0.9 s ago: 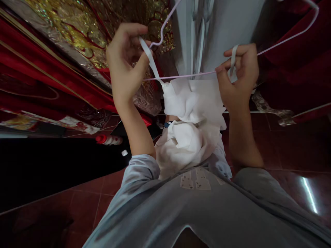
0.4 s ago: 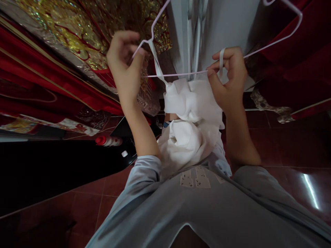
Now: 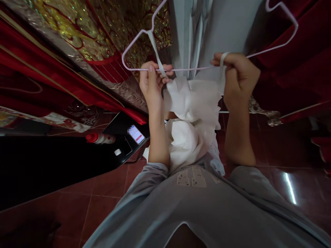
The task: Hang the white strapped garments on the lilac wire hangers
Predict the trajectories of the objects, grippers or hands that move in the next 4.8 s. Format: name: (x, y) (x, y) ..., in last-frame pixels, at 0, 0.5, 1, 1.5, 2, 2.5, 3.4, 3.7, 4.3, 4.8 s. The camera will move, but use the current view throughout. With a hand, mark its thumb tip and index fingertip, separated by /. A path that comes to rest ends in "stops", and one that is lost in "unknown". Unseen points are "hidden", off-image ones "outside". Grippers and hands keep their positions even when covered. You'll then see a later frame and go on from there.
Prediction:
lilac wire hanger: (206, 68) (203, 69) (204, 69) (207, 70) (203, 73) (198, 73) (202, 72) (201, 72) (200, 72) (205, 69)
white strapped garment: (190, 114) (195, 110) (192, 111) (191, 113) (193, 109) (187, 112) (191, 111) (194, 111) (196, 109) (192, 114)
left hand: (148, 67)/(158, 70) (147, 62)/(156, 68) (151, 65)/(158, 70) (162, 75)/(165, 76) (102, 25)/outside (150, 71)/(155, 70) (158, 67)/(162, 70) (156, 66)/(160, 70) (156, 65)/(161, 68) (156, 71)/(154, 68)
right hand: (229, 67)/(219, 58) (274, 47)/(295, 24) (254, 34)/outside (198, 86)/(200, 72) (193, 89)/(193, 75) (195, 89)/(194, 74) (227, 81)/(230, 77) (242, 70)/(242, 66) outside (205, 75)/(202, 60)

